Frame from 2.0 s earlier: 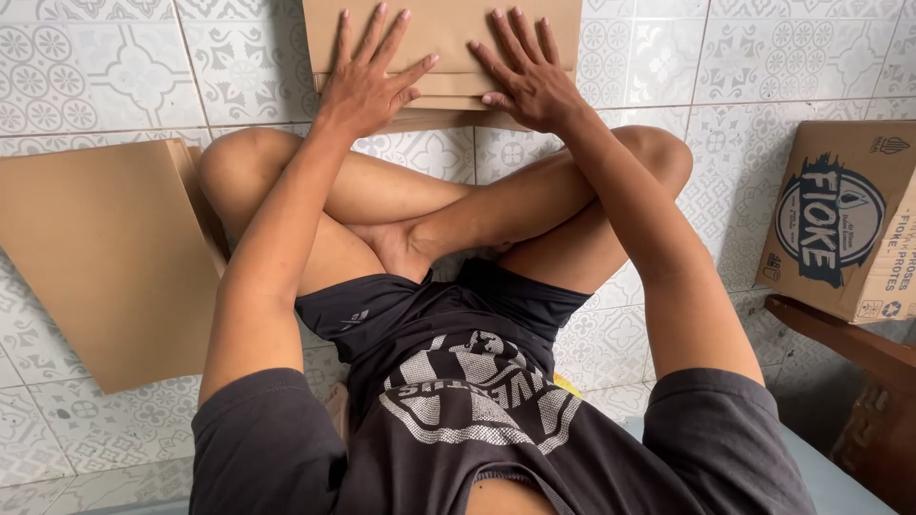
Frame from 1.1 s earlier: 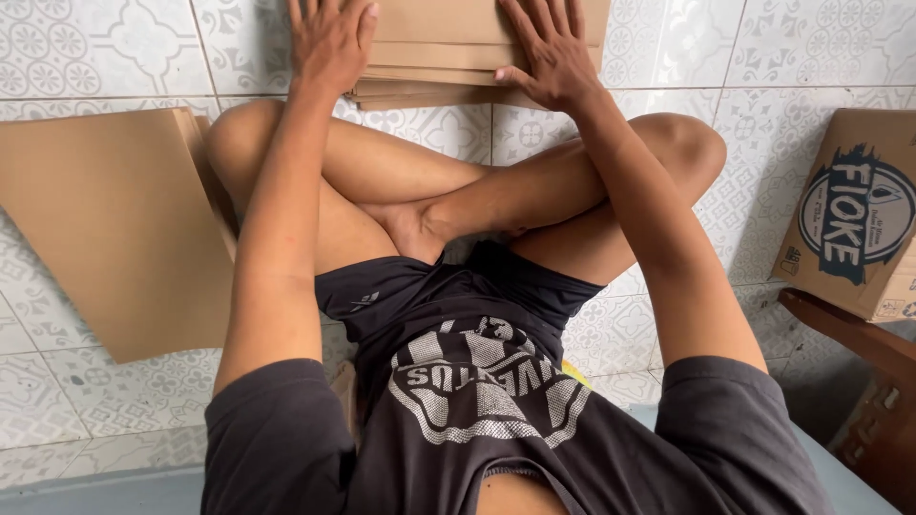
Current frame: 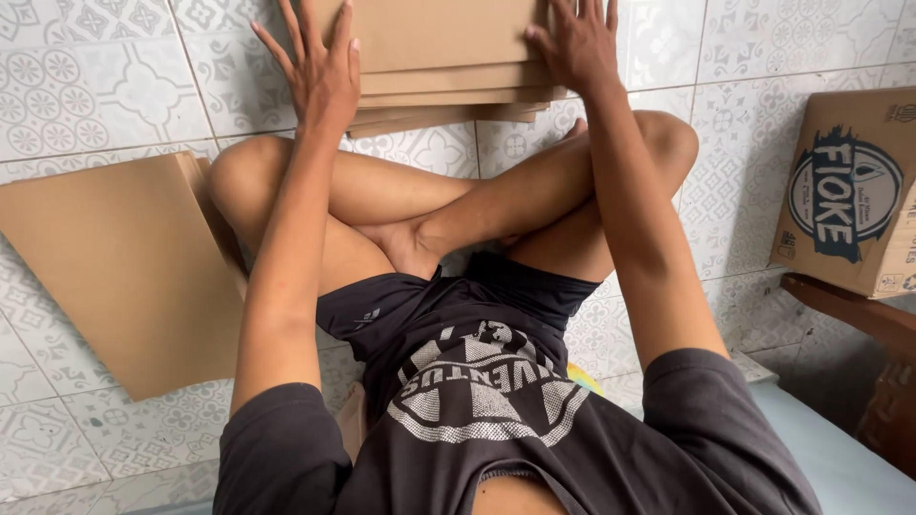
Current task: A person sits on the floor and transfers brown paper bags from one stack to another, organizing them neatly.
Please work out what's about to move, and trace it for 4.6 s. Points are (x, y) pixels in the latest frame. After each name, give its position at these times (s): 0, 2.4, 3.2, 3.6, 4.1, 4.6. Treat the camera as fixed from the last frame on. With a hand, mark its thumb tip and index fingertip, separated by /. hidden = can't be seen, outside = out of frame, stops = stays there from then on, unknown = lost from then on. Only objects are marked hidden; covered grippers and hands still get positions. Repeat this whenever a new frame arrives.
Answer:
brown paper bag: (444, 29) (145, 279) (119, 273) stops

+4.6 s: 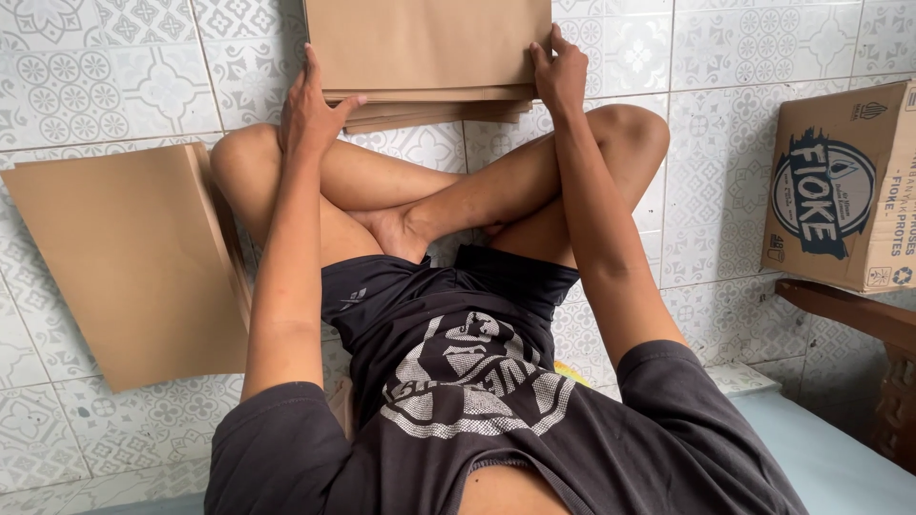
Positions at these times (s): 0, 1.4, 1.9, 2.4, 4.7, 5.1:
brown paper bag: (429, 40) hidden outside outside outside outside
stack of brown paper bags: (437, 104) (437, 104) (427, 91) (377, 44) (391, 47) (455, 96)
left hand: (362, 99)/(306, 46) (406, 92)/(426, 111) (419, 90)/(425, 103) (390, 43)/(345, 8) outside (340, 48)/(332, 70)

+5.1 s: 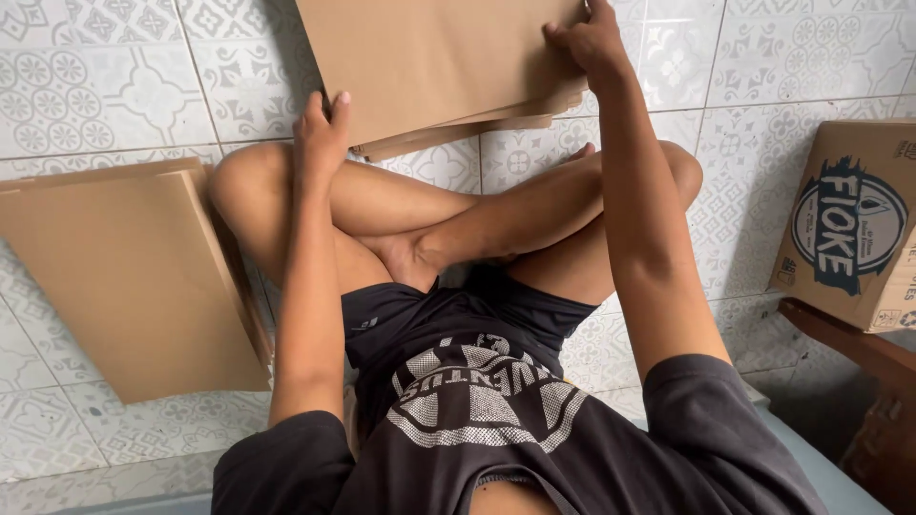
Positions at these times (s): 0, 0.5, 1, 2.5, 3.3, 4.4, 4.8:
brown paper bag: (444, 54) (456, 68) (476, 78) (473, 94) (485, 87) (472, 81) (468, 64)
left hand: (342, 97)/(334, 114) (358, 112)/(333, 72) (368, 109)/(349, 81) (355, 107)/(351, 87) (380, 129)/(371, 100) (401, 130)/(375, 130) (374, 121)/(358, 99)
right hand: (551, 29)/outside (565, 76)/(596, 22) (593, 74)/(591, 55) (594, 79)/(598, 57) (397, 109)/(404, 78) (390, 115)/(390, 109) (595, 88)/(625, 55)

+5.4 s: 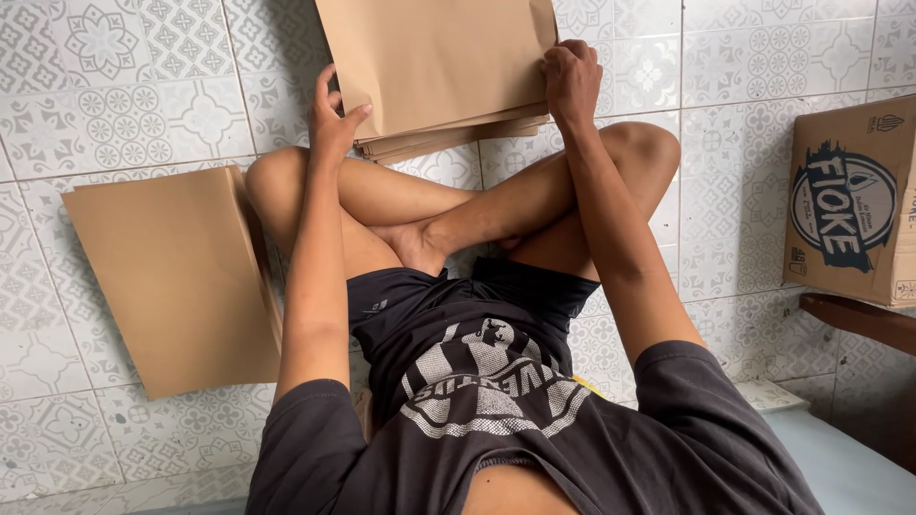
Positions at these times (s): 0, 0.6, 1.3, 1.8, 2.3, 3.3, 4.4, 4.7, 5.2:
brown paper bag: (441, 54) (426, 37) (427, 55) (428, 57) (434, 53) (430, 13) (426, 21) (431, 15) (434, 27)
left hand: (365, 113)/(335, 67) (337, 100)/(315, 72) (352, 109)/(341, 78) (359, 113)/(348, 83) (354, 108)/(345, 81) (353, 112)/(334, 53) (340, 81)/(328, 42) (331, 72)/(328, 46) (354, 78)/(345, 64)
right hand: (547, 65)/(546, 57) (565, 51)/(566, 39) (527, 58)/(543, 22) (532, 55)/(534, 24) (533, 73)/(542, 53) (526, 91)/(525, 15) (522, 73)/outside (530, 36)/(534, 12) (523, 53)/(528, 30)

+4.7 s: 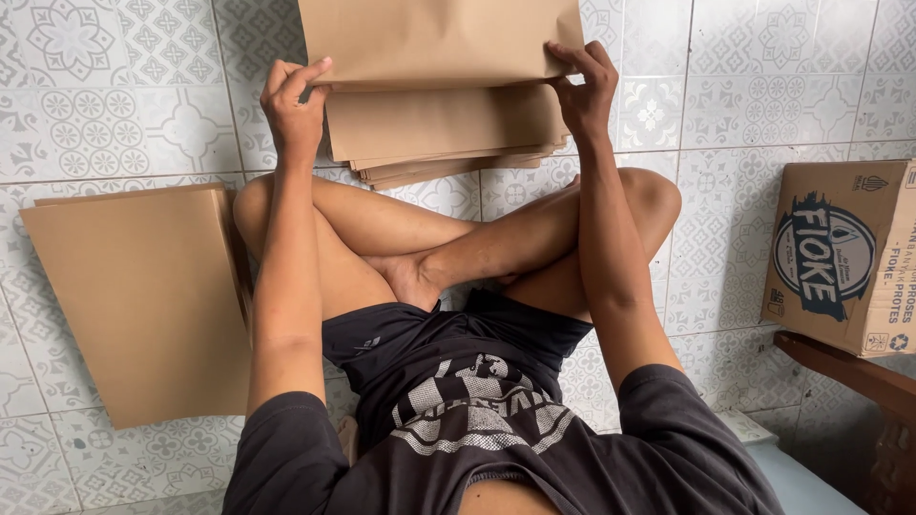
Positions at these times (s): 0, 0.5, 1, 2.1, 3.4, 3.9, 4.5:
brown paper bag: (441, 36) (443, 47) (441, 35) (441, 34) (437, 63) (434, 51) (427, 51)
left hand: (330, 86)/(329, 61) (355, 94)/(347, 81) (406, 79)/(411, 41) (405, 86)/(387, 22) (370, 91)/(335, 45) (369, 85)/(343, 63) (344, 74)/(323, 42)
right hand: (541, 64)/(549, 41) (531, 77)/(539, 57) (477, 90)/(470, 30) (488, 88)/(501, 18) (503, 81)/(521, 16) (503, 74)/(516, 41) (510, 56)/(519, 30)

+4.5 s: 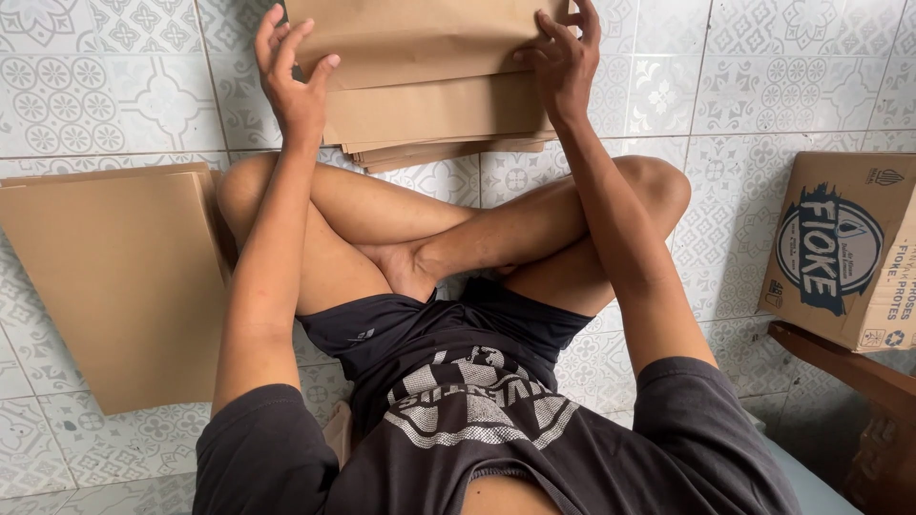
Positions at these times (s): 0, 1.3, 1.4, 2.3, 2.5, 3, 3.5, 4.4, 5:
brown paper bag: (429, 36) (440, 27) (440, 25) (440, 23) (440, 22) (442, 20) (443, 24) (438, 32) (446, 31)
left hand: (338, 60)/(314, 24) (325, 47)/(322, 47) (362, 58)/(336, 25) (413, 58)/(399, 21) (427, 60)/outside (418, 60)/(429, 21) (410, 39)/(414, 23) (331, 45)/(344, 25) (412, 34)/(414, 26)
right hand: (520, 43)/(531, 15) (517, 59)/(539, 36) (512, 61)/(537, 30) (474, 55)/outside (471, 73)/outside (473, 69)/(467, 18) (487, 54)/(493, 15) (536, 42)/(523, 15) (515, 49)/(503, 2)

